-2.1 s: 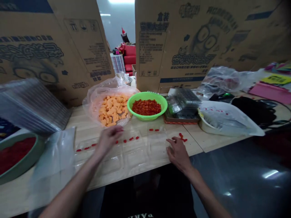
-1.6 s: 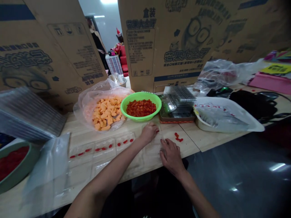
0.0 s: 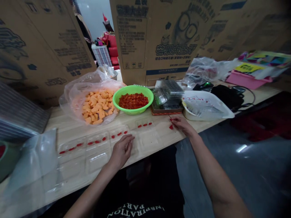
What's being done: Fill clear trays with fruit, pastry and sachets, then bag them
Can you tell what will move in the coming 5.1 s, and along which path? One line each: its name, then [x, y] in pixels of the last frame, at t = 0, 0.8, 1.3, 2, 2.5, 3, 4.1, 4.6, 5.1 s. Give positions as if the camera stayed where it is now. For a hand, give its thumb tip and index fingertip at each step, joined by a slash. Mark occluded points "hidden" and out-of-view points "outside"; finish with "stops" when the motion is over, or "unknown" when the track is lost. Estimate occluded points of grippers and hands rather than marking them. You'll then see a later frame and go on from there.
handful of orange dried fruit strips: hidden hidden [126, 104] [116, 118] [89, 140] [73, 142] [80, 134] [94, 136] [103, 132]
left hand: [132, 141]/[136, 139] [163, 120]/[165, 118] [133, 98]/[131, 97] [111, 121]/[116, 115] [52, 146]/[50, 146] [60, 149]/[65, 146] [64, 145]/[70, 144] [86, 143]/[93, 138] [90, 140]/[93, 138]
right hand: [171, 122]/[170, 122] [169, 126]/[167, 123] [160, 114]/[159, 114] [114, 115]/[113, 115] [84, 142]/[82, 140] [74, 143]/[70, 144] [79, 133]/[78, 135] [97, 136]/[96, 136] [105, 131]/[101, 130]

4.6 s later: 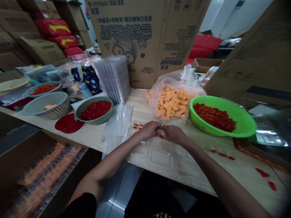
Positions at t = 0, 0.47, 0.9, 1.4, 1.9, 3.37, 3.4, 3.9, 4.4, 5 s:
handful of orange dried fruit strips: [161, 130] [170, 131] [190, 131] hidden hidden hidden hidden hidden hidden hidden
left hand: [154, 131]/[160, 130] [158, 131]/[160, 131] [162, 131]/[160, 132] [168, 134]/[167, 135] [156, 122]/[158, 121] [180, 137]/[180, 138] [180, 137]/[180, 138] [181, 130]/[182, 128] [151, 125]/[150, 123] outside
right hand: [165, 132]/[162, 131] [172, 131]/[167, 127] [191, 133]/[185, 131] [194, 136]/[181, 128] [186, 139]/[186, 137] [208, 119]/[204, 119] [208, 119]/[204, 119] [197, 135]/[191, 131] [197, 138]/[196, 139] outside

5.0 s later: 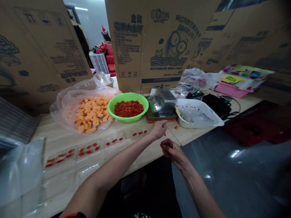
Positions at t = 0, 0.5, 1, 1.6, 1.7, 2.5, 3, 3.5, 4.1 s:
left hand: [166, 126]/[169, 123] [105, 142]/[106, 138] [100, 139]/[105, 137] [113, 138]/[116, 138] [114, 138]/[117, 138] [116, 138]/[120, 137] [131, 131]/[131, 132] [129, 132]/[132, 132] [136, 130]/[138, 130]
right hand: [161, 145]/[162, 144] [121, 142]/[119, 139] [120, 133]/[115, 129] [127, 114]/[126, 112] [127, 115]/[127, 113] [129, 131]/[129, 133] [138, 130]/[135, 130] [141, 128]/[138, 127] [146, 130]/[139, 130]

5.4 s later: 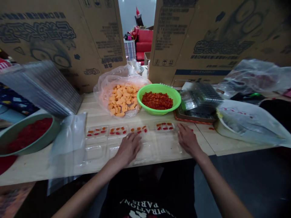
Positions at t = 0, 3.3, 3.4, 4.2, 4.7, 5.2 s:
bunch of white sachets: hidden hidden [129, 127] [101, 136] stops
white sachet with red logo: hidden hidden hidden [116, 138] [108, 136] [102, 138]
left hand: [139, 145]/[141, 139] [112, 142]/[114, 136] [118, 136]/[120, 130] [88, 139]/[90, 136] [77, 140]/[81, 134] [71, 143]/[74, 138]

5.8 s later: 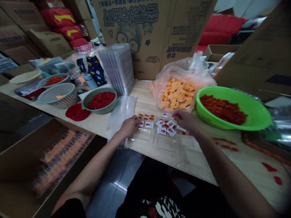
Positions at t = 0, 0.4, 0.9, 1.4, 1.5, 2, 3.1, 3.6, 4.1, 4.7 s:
white sachet with red logo: [165, 115] [165, 115] [165, 115] [165, 115] [165, 115] [165, 115] [210, 144] [222, 148] [224, 155] [224, 155]
white sachet with red logo: hidden hidden hidden [183, 127] [183, 127] [184, 127] [234, 158] [224, 154] [241, 161] [241, 161]
left hand: [137, 125]/[142, 125] [163, 126]/[162, 124] [157, 121]/[160, 123] [186, 144]/[188, 144] [186, 147]/[189, 145] [180, 141]/[189, 137] [213, 136]/[213, 135] [220, 141]/[229, 137] [200, 154]/[199, 143] [213, 167]/[208, 146]
right hand: [176, 117]/[172, 117] [174, 135]/[172, 130] [173, 125]/[168, 120] [204, 138]/[198, 135] [206, 147]/[197, 141] [195, 136]/[189, 130] [253, 174]/[236, 158] [238, 161]/[228, 147] outside [224, 170]/[220, 155]

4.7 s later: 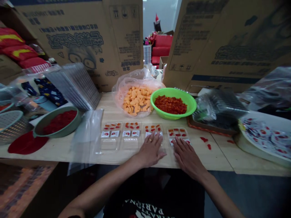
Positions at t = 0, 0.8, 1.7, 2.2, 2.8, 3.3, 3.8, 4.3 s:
handful of orange pastries: hidden [130, 104] [101, 146] [98, 145] [108, 145] [108, 145] [104, 145] [104, 145]
handful of orange pastries: hidden hidden [124, 137] [107, 142] [124, 134] [128, 141] [127, 143] [126, 143]
orange pastry piece: hidden hidden hidden hidden hidden hidden [140, 113] [135, 125]
left hand: [166, 154]/[162, 138] [131, 104]/[132, 103] [98, 152]/[103, 147] [97, 146]/[102, 140] [103, 150]/[109, 149] [102, 148]/[106, 144] [127, 148]/[129, 146] [129, 140]/[130, 135]

